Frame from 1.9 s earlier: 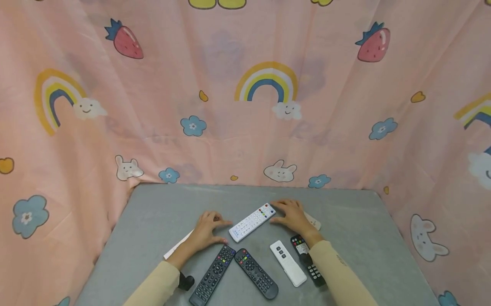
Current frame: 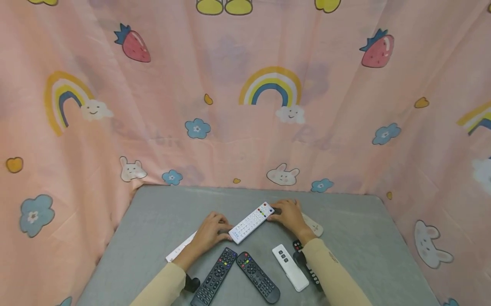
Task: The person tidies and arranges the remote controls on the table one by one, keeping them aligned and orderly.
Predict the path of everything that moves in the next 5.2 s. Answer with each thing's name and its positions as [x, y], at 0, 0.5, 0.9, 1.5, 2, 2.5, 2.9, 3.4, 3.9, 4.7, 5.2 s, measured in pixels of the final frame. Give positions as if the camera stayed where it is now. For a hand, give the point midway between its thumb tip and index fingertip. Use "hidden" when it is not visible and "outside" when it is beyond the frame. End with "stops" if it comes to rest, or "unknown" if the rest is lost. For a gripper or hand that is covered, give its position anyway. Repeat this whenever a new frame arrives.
white TV remote with colored buttons: [252, 223] [240, 218] [235, 214] [227, 211] [224, 211] stops
left hand: [240, 231] [232, 230] [229, 229] [228, 230] [226, 231] [225, 231] [225, 231] [225, 231] [208, 230] [187, 255] [181, 260]
right hand: [275, 210] [262, 202] [254, 196] [243, 191] [239, 191] [237, 192] [236, 193] [237, 194] [232, 191] [214, 227] [212, 230]

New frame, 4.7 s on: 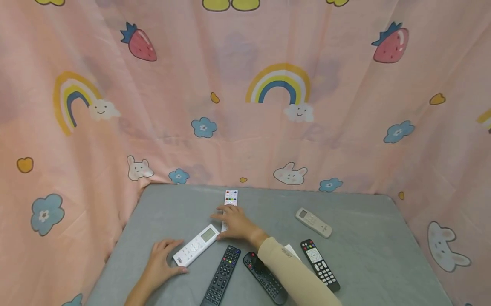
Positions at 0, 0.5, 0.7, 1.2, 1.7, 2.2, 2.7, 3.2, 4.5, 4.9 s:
white air conditioner remote with screen: [196, 246] [196, 247] [196, 247] [194, 246] [200, 238] [216, 232] [232, 224] [242, 217] [248, 210] [247, 211]
left hand: [194, 254] [188, 260] [188, 259] [186, 258] [193, 253] [211, 246] [226, 237] [238, 230] [247, 226] [247, 225]
right hand: [221, 227] [219, 230] [219, 230] [218, 229] [223, 221] [239, 214] [254, 205] [261, 198] [262, 191] [260, 191]

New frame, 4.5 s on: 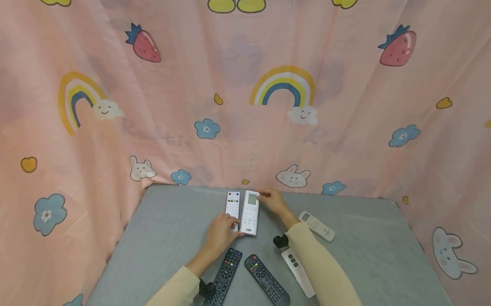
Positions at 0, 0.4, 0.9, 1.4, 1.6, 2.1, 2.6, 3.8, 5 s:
left hand: [249, 228] [249, 228] [250, 228] [250, 229] [250, 229] [251, 230] [241, 237] [222, 291] [223, 296]
right hand: [265, 193] [263, 194] [262, 195] [261, 196] [261, 196] [261, 197] [263, 199] [243, 254] [243, 257]

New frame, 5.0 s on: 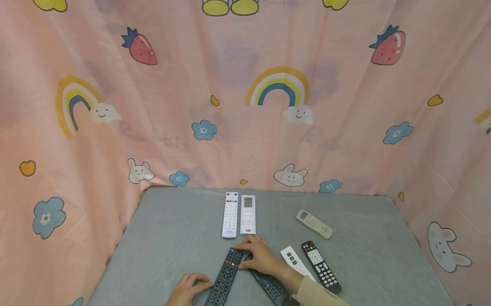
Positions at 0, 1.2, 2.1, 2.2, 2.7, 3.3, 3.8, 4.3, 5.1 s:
long rectangular black remote: [224, 279] [231, 263] [244, 240] [246, 237] [254, 228] [261, 221] [263, 216] stops
left hand: [222, 295] [227, 281] [239, 257] [240, 255] [247, 247] [255, 239] [261, 234] [265, 231] [267, 232]
right hand: [242, 256] [248, 238] [263, 217] [265, 215] [273, 207] [278, 200] [278, 195] stops

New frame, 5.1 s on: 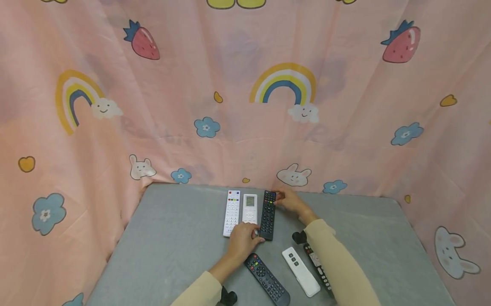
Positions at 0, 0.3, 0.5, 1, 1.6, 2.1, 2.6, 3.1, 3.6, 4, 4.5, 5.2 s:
rounded black remote: [268, 280] [268, 280] [268, 280] [268, 280] [268, 280] [268, 280] [268, 280] [267, 281] [266, 279] [268, 272] [272, 265] [279, 245]
left hand: [269, 232] [269, 233] [270, 233] [270, 234] [261, 244] [257, 257] [260, 261] [261, 261] [260, 259] [262, 251] [265, 242] [275, 224]
right hand: [280, 195] [278, 196] [278, 196] [276, 197] [278, 203] [282, 253] [284, 291] [284, 293] [283, 293] [285, 288] [289, 281] [296, 262]

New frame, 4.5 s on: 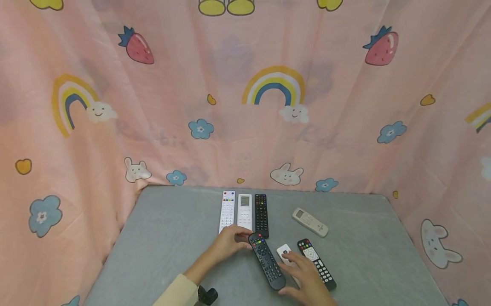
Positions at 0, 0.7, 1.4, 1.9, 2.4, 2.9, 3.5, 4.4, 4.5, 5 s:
rounded black remote: [267, 262] [274, 242] [277, 227] [279, 220] stops
left hand: [260, 239] [269, 222] [276, 209] [280, 205] stops
right hand: [284, 276] [290, 258] [291, 242] [290, 234] stops

